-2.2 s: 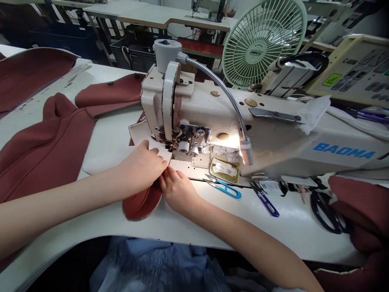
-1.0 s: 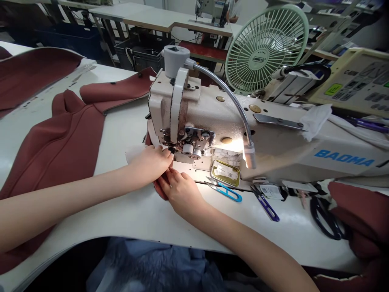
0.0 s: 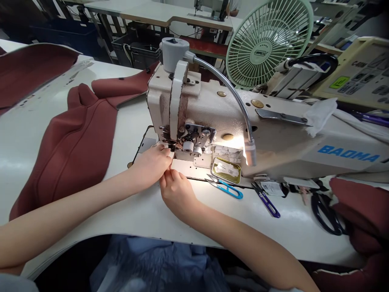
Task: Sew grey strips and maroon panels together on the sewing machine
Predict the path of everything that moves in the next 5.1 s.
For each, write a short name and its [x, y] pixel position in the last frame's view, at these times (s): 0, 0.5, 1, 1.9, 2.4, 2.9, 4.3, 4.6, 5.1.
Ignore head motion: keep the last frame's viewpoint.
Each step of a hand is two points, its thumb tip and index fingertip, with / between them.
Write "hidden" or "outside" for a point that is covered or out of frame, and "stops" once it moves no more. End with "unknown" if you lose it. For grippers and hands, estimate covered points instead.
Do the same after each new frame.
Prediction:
large maroon sewn panel assembly: [88, 130] [90, 127] [93, 125] [87, 123] [72, 122] [91, 131] [40, 214] [47, 223] [50, 219]
left hand: [164, 161]/[163, 167] [162, 160]/[164, 166] [163, 157]/[166, 162] [169, 150]/[168, 155] unknown
right hand: [166, 180]/[163, 176] [170, 174]/[167, 175] [174, 168]/[170, 167] [176, 165]/[171, 157] [176, 164]/[170, 157] [174, 164]/[168, 159] [159, 184]/[153, 178] [138, 203]/[121, 187] [141, 209]/[127, 190]

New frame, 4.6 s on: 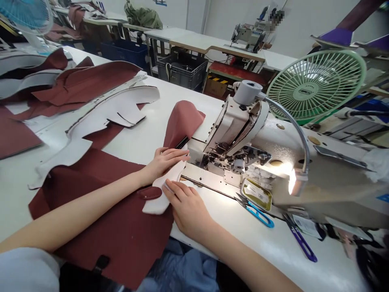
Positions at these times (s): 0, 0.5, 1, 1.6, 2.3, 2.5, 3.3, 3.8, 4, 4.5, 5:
large maroon sewn panel assembly: [112, 203] [113, 200] [145, 168] [147, 168] [148, 164] [149, 164] [154, 155] [155, 149] [156, 146] [161, 144] [163, 142]
left hand: [173, 163]/[187, 158] [165, 181]/[173, 181] [195, 163]/[201, 165] [197, 163]/[201, 165] [197, 162]/[200, 165] [194, 177]/[206, 171] [196, 178]/[208, 173] [197, 171]/[205, 172] [198, 168]/[205, 170] [200, 165]/[205, 168] [200, 164]/[203, 166]
right hand: [176, 206]/[164, 187] [176, 213]/[168, 191] [204, 182]/[198, 174] [205, 181]/[200, 173] [206, 182]/[200, 173] [207, 181]/[202, 175] [202, 187]/[199, 187] [199, 185]/[194, 176] [198, 185]/[194, 176] [200, 186]/[196, 181] [199, 183]/[195, 176]

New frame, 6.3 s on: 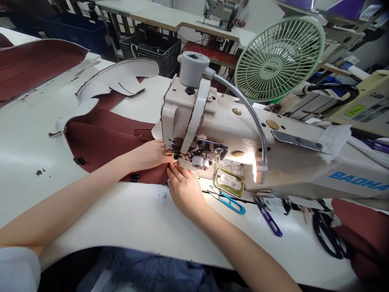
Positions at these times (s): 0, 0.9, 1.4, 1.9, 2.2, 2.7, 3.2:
large maroon sewn panel assembly: [112, 140] [112, 138] [111, 138] [112, 137] [113, 134] [115, 164] outside
left hand: [170, 157]/[170, 161] [169, 161]/[167, 168] [170, 164]/[171, 165] [168, 161]/[168, 164] [168, 160]/[170, 163] [94, 177]/[102, 154] [90, 156]/[104, 137]
right hand: [170, 180]/[166, 169] [166, 182]/[162, 172] [164, 181]/[165, 167] [163, 183]/[164, 167] [165, 182]/[164, 167] [171, 177]/[168, 179] [150, 174]/[150, 174]

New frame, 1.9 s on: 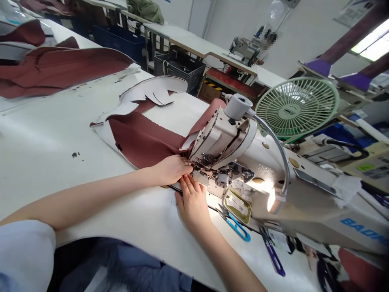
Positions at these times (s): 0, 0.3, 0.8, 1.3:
large maroon sewn panel assembly: [143, 140] [145, 137] [138, 164] [19, 258]
left hand: [184, 171]/[184, 175] [185, 171]/[186, 174] [120, 171]/[129, 152] [128, 154]/[139, 138]
right hand: [177, 191]/[180, 177] [178, 191]/[179, 177] [187, 188]/[183, 189] [171, 181]/[169, 181]

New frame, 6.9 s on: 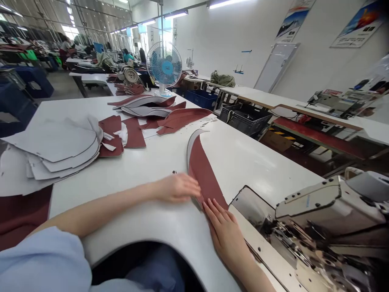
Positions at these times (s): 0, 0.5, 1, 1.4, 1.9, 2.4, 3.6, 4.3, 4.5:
curved maroon panel with grey edge: [204, 170] [231, 192] [235, 173] [246, 190] [250, 190] [251, 190] [254, 186] [258, 179] [261, 179]
grey strip with maroon reverse: [134, 133] [168, 156] [223, 194] [216, 190] [227, 189] [228, 188] [232, 186] stops
right hand: [215, 224]/[205, 203] [236, 262]/[220, 227] [233, 252]/[222, 231] [242, 260]/[235, 248] [255, 270]/[246, 254] [253, 270]/[245, 254] [263, 270]/[255, 256] [261, 275]/[255, 270] [263, 271]/[255, 258]

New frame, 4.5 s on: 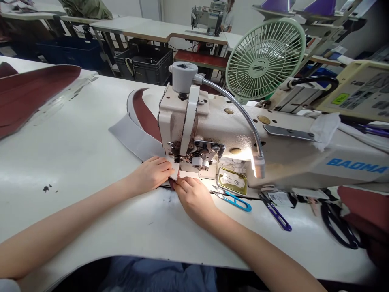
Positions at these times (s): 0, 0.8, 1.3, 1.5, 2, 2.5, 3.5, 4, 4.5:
curved maroon panel with grey edge: [146, 118] [153, 109] [163, 106] [165, 106] [164, 109] [167, 110] [140, 134] stops
grey strip with maroon reverse: [137, 141] [140, 134] [142, 129] [143, 127] [140, 129] [143, 129] [116, 158] [113, 156] [117, 155]
left hand: [167, 172]/[172, 175] [171, 165]/[172, 169] [170, 159]/[173, 163] [170, 155]/[171, 162] [169, 158]/[170, 164] [168, 154]/[172, 156] [162, 188]/[170, 179] [157, 184]/[165, 179] [156, 185]/[165, 179]
right hand: [178, 187]/[173, 183] [174, 182]/[173, 172] [175, 179]/[171, 166] [184, 178]/[181, 172] [217, 166]/[216, 165] [200, 174]/[199, 173] [181, 180]/[176, 177] [177, 179]/[172, 177] [173, 180]/[170, 176]

